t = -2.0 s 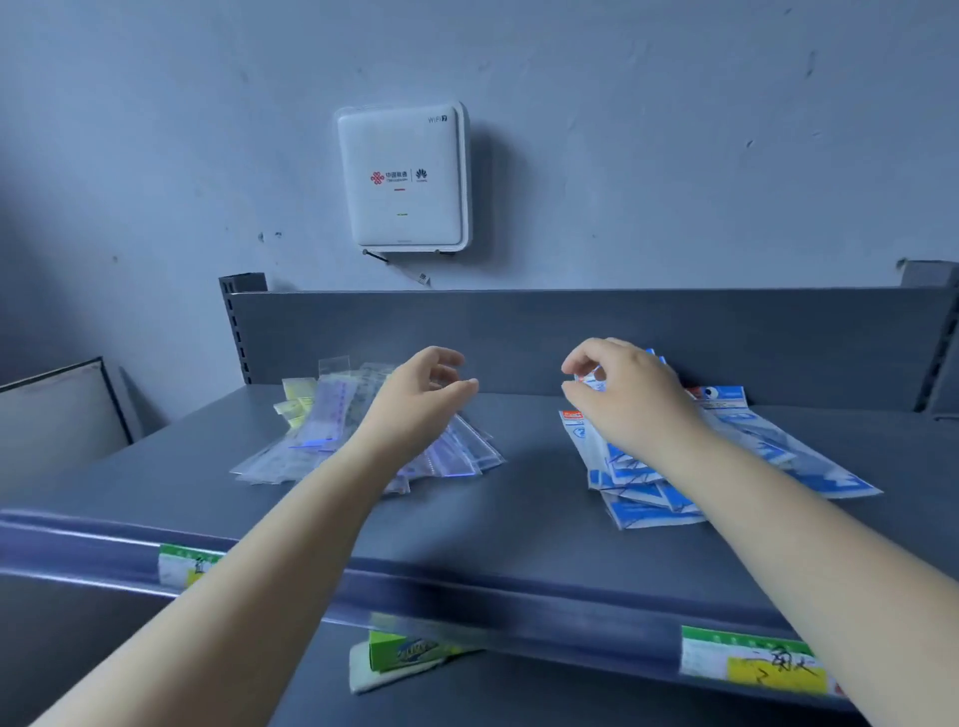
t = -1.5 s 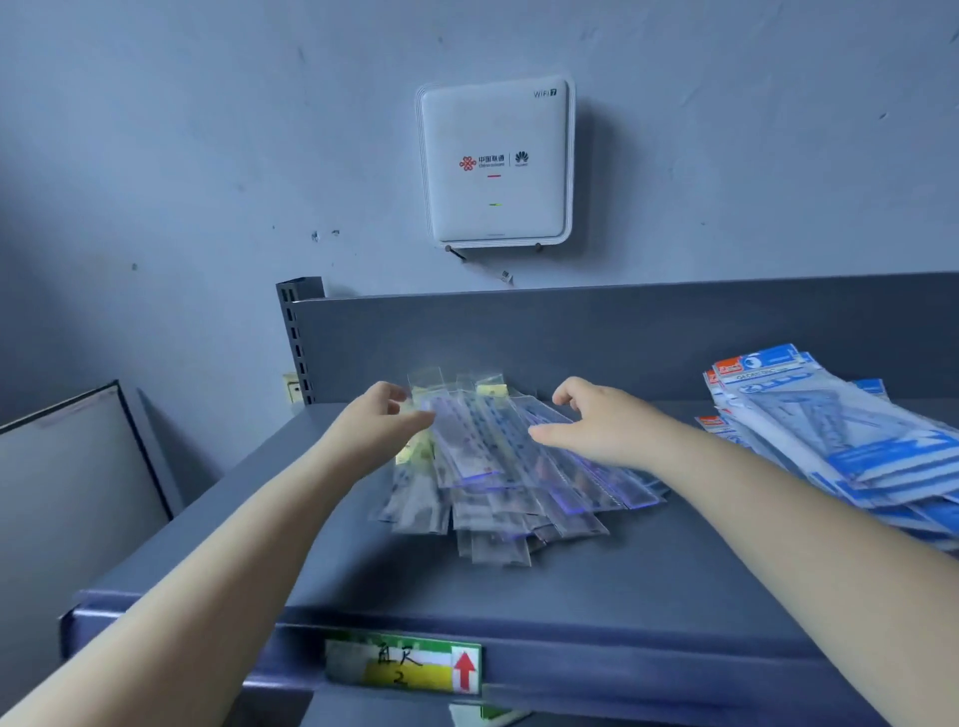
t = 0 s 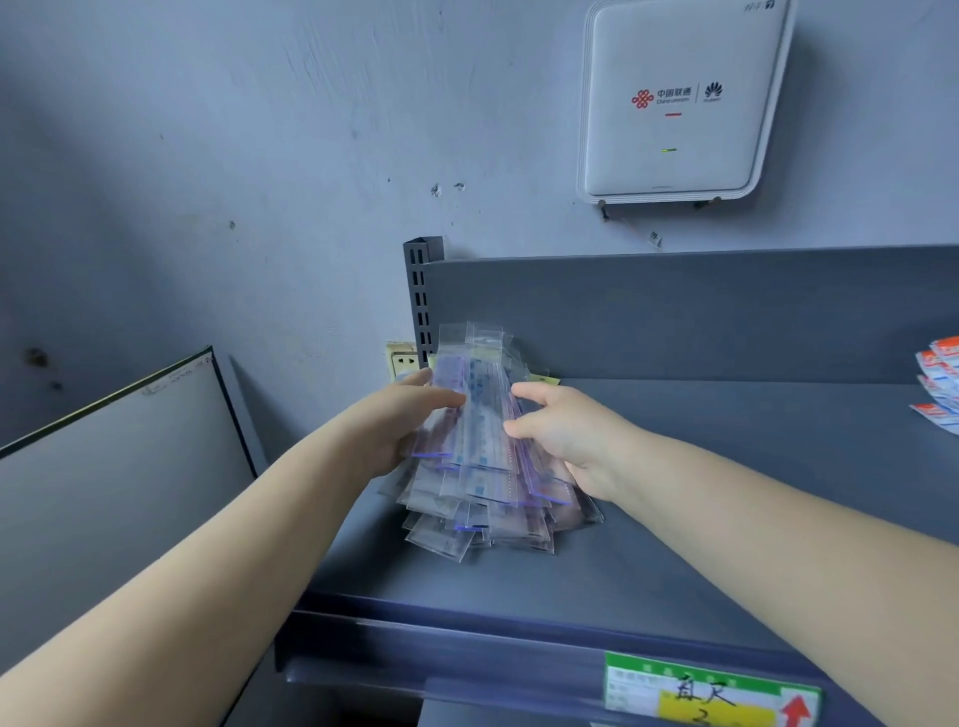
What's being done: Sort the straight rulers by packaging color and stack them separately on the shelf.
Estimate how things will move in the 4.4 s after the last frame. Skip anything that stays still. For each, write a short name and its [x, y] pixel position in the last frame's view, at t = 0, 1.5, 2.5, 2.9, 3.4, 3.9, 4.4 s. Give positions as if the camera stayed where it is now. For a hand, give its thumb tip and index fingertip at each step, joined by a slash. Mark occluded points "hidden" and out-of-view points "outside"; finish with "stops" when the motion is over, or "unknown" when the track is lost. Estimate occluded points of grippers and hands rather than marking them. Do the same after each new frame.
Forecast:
pile of assorted packaged rulers: [482, 450] [506, 450] stops
clear ruler in plastic sleeve: hidden [675, 399] [944, 426] [945, 418] [881, 436] [818, 425] [818, 425]
purple ruler in clear sleeve: hidden [409, 360] [733, 458] [798, 455] [839, 465] stops
left hand: [463, 402]/[437, 372] [394, 356]/[397, 371] [697, 458]/[689, 442] [810, 481]/[794, 446] [728, 413]/[707, 390] [549, 417]/[525, 378] [497, 410]/[456, 389]
right hand: [509, 428]/[507, 383] [656, 414]/[652, 399] [870, 430]/[869, 393] [880, 421]/[885, 386] [830, 451]/[834, 431] [623, 428]/[638, 397] [517, 438]/[562, 389]

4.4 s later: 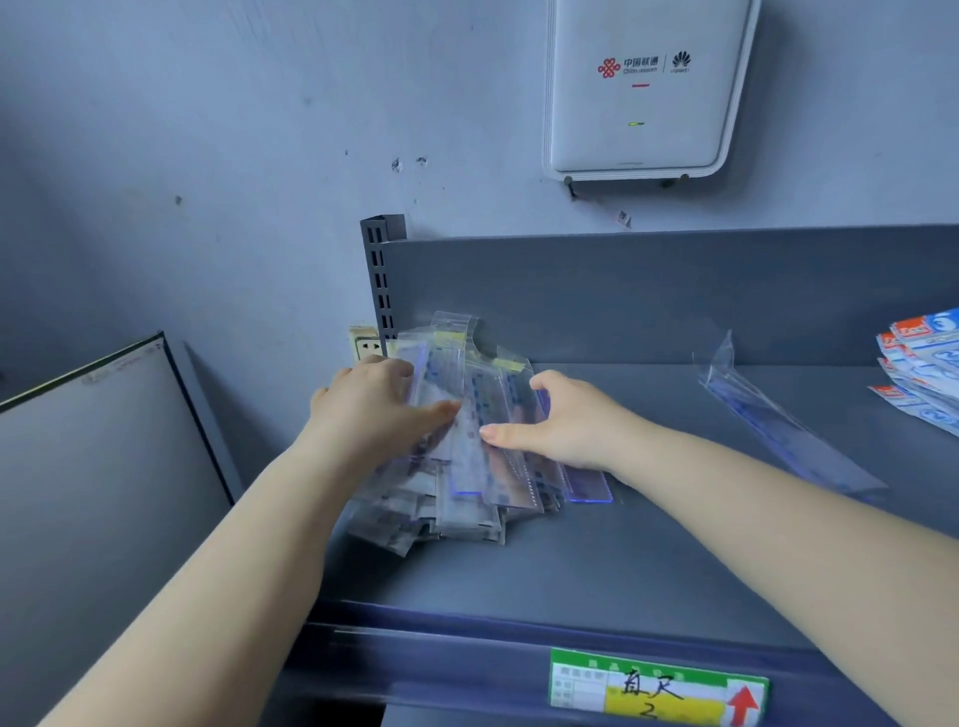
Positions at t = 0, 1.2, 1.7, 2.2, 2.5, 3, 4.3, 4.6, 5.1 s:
bunch of clear packaged rulers: hidden [437, 342] [387, 323] [490, 273] [669, 309] [728, 375] [759, 430] [786, 458] [793, 456]
bunch of clear patterned rulers: hidden [545, 445] [583, 410] [674, 318] [767, 321] [894, 378] [770, 439] [788, 450] [847, 423]
left hand: [455, 395]/[415, 374] [413, 359]/[404, 325] [378, 338]/[389, 334] [500, 332]/[483, 282] [668, 351]/[653, 301] [746, 381]/[736, 375] [738, 419]/[744, 405] [756, 411]/[759, 387] [809, 433]/[782, 396]
right hand: [475, 424]/[526, 373] [480, 425]/[533, 375] [529, 390]/[547, 360] [644, 288]/[646, 260] [743, 288]/[743, 270] [851, 342]/[860, 335] [798, 368]/[785, 368] [764, 400]/[757, 387] [820, 369]/[818, 345]

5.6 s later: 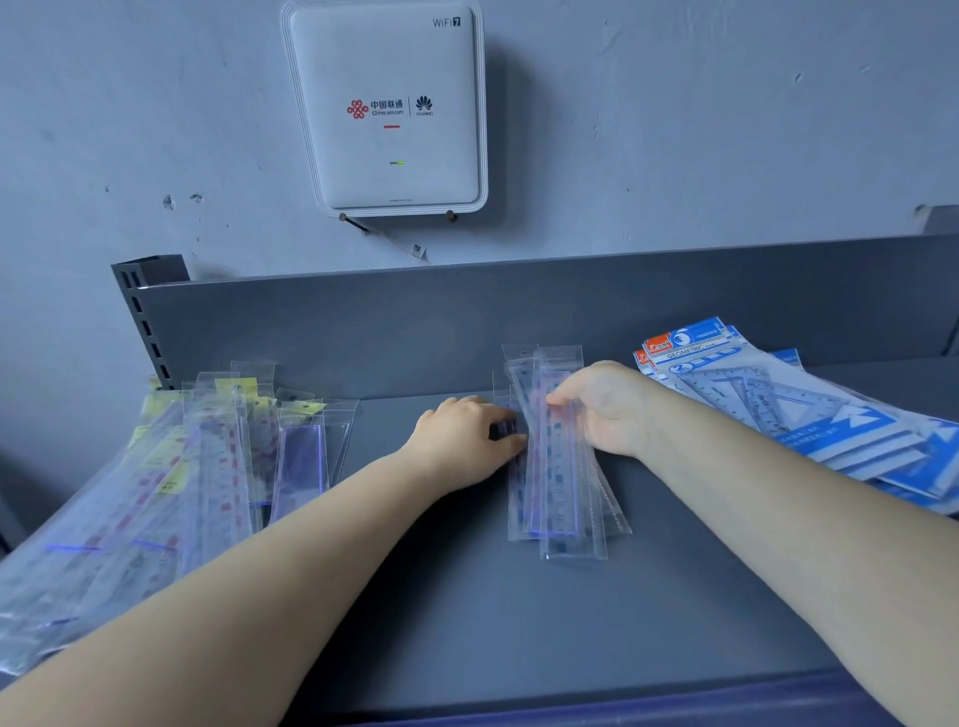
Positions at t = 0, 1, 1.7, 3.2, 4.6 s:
bunch of clear packaged rulers: [532, 465] [534, 459] [496, 398] [496, 398] hidden
bunch of clear patterned rulers: [562, 453] [536, 459] [498, 398] [498, 398] hidden
pair of purple packaged rulers: hidden hidden hidden [211, 360] [515, 428]
left hand: [526, 430]/[513, 431] [512, 570]/[484, 527] [230, 430]/[211, 394] [218, 405]/[198, 394] [265, 395]/[263, 389]
right hand: [549, 408]/[541, 387] [555, 470]/[564, 482] [293, 454]/[329, 412] [257, 340]/[276, 339] [366, 418]/[402, 380]

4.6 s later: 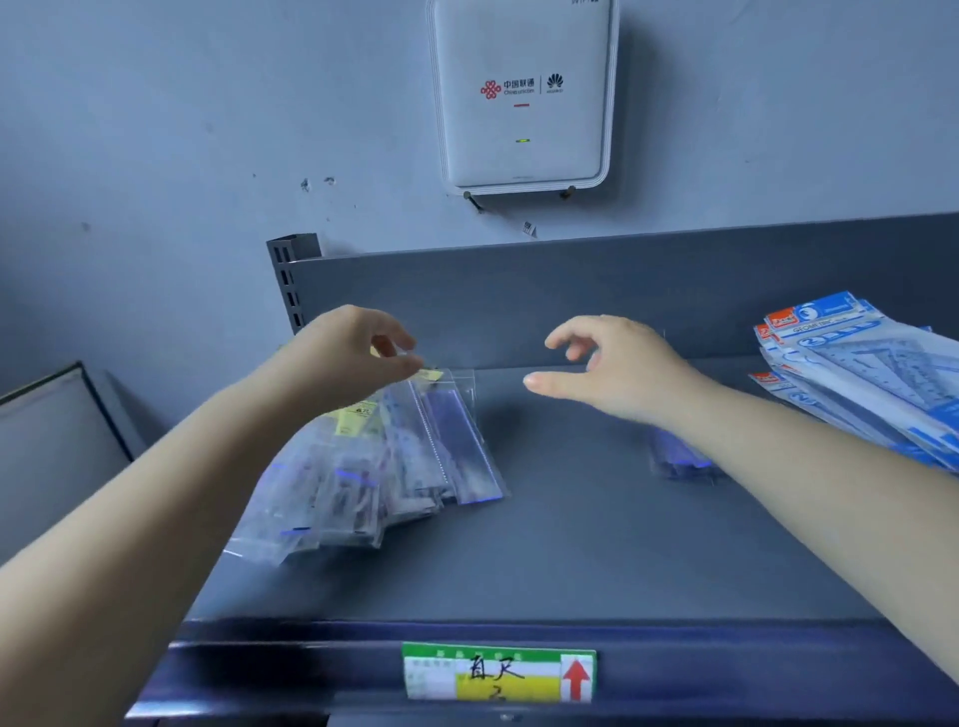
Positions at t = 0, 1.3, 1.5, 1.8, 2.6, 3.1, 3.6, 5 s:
bunch of clear and purple rulers: [457, 435] [492, 411] [490, 390] [483, 354] [733, 331] [666, 400] [681, 411] [681, 425]
purple rulers in clear sleeves: hidden [374, 398] [385, 401] [410, 389] [410, 389] [410, 389] [410, 389] [427, 394]
left hand: [423, 354]/[415, 350] [356, 416]/[328, 387] [361, 383]/[348, 363] [440, 356]/[432, 340] [657, 391]/[646, 388] [616, 403]/[622, 397] [586, 332]/[591, 325] [359, 422]/[309, 423]
right hand: [519, 376]/[540, 345] [453, 414]/[455, 405] [453, 389]/[456, 371] [448, 354]/[456, 331] [717, 301]/[722, 289] [661, 382]/[674, 386] [630, 371]/[636, 334] [439, 401]/[442, 386]

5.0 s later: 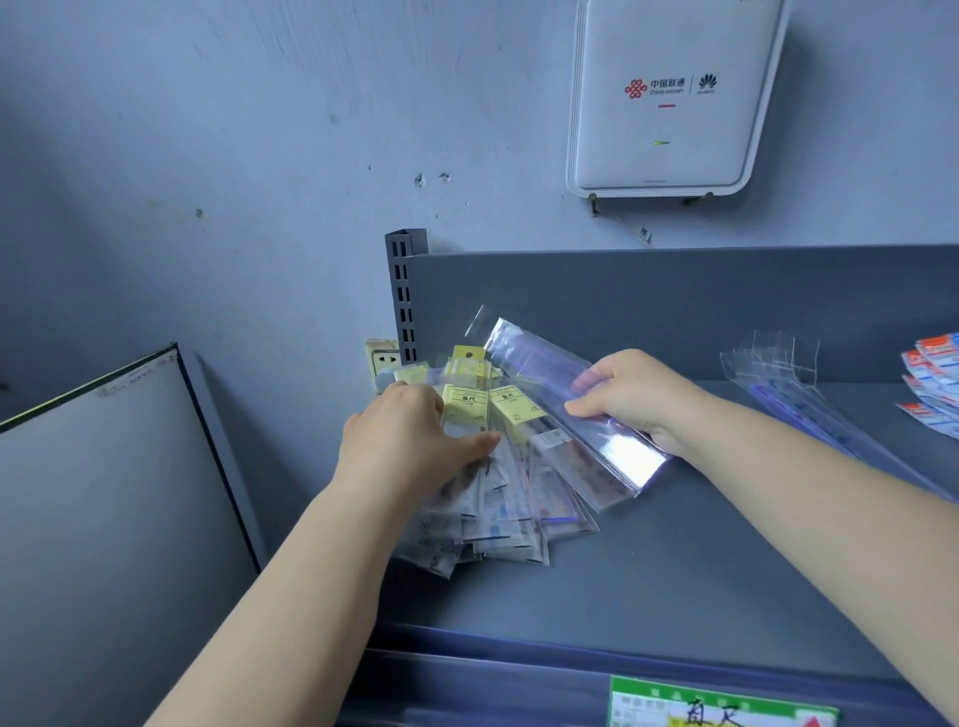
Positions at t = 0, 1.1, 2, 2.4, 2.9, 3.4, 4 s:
bunch of clear and purple rulers: [817, 417] [817, 417] [817, 417] [817, 417] [817, 417] [846, 448] [855, 440]
purple rulers in clear sleeves: [569, 402] [775, 322] [856, 356] [843, 394] [852, 430] [846, 434] [851, 428]
clear ruler with yellow label: [462, 435] [631, 352] [732, 460] stops
left hand: [497, 426]/[444, 422] [587, 338]/[589, 351] [784, 424]/[811, 434] [781, 427]/[779, 402] [821, 406]/[807, 409] [808, 405]/[808, 398] [803, 457]/[828, 442]
right hand: [569, 409]/[567, 393] [760, 328]/[759, 305] [863, 397]/[862, 384] [876, 405]/[908, 423] [839, 391]/[849, 432] [825, 388]/[858, 392] [936, 433]/[864, 434]

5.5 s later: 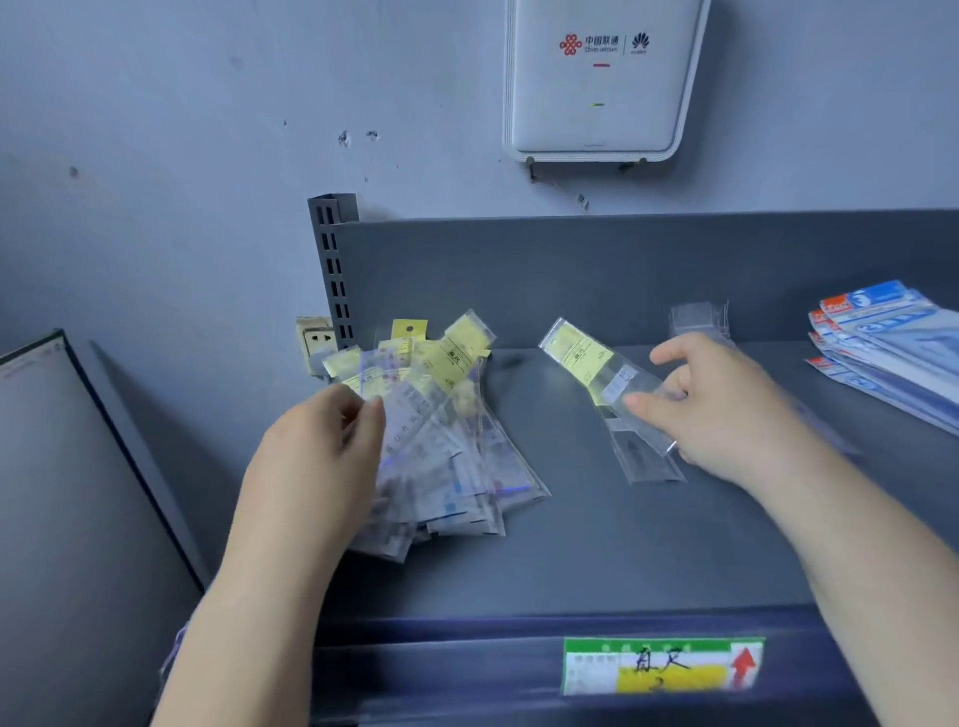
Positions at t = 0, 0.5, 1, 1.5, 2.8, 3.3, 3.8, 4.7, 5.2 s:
clear ruler with yellow label: [614, 382] [612, 397] [610, 410] stops
clear ruler with yellow label: [427, 387] [588, 303] [614, 410] stops
purple ruler in clear sleeve: hidden [390, 436] [390, 436] [345, 421] [546, 289] [729, 355] [751, 378] stops
left hand: [370, 385]/[363, 436] [556, 420]/[573, 459] [422, 432]/[359, 445] [318, 420]/[326, 423] [530, 368]/[536, 351] [660, 406]/[680, 393] [610, 380]/[625, 367] [413, 451]/[352, 427] [391, 433]/[351, 441]
right hand: [622, 387]/[643, 358] [585, 392]/[569, 380] [558, 415]/[576, 394] [378, 450]/[454, 443] [688, 381]/[684, 396] [835, 294]/[824, 296] [852, 351]/[801, 328] [462, 442]/[475, 404] [423, 447]/[464, 421]

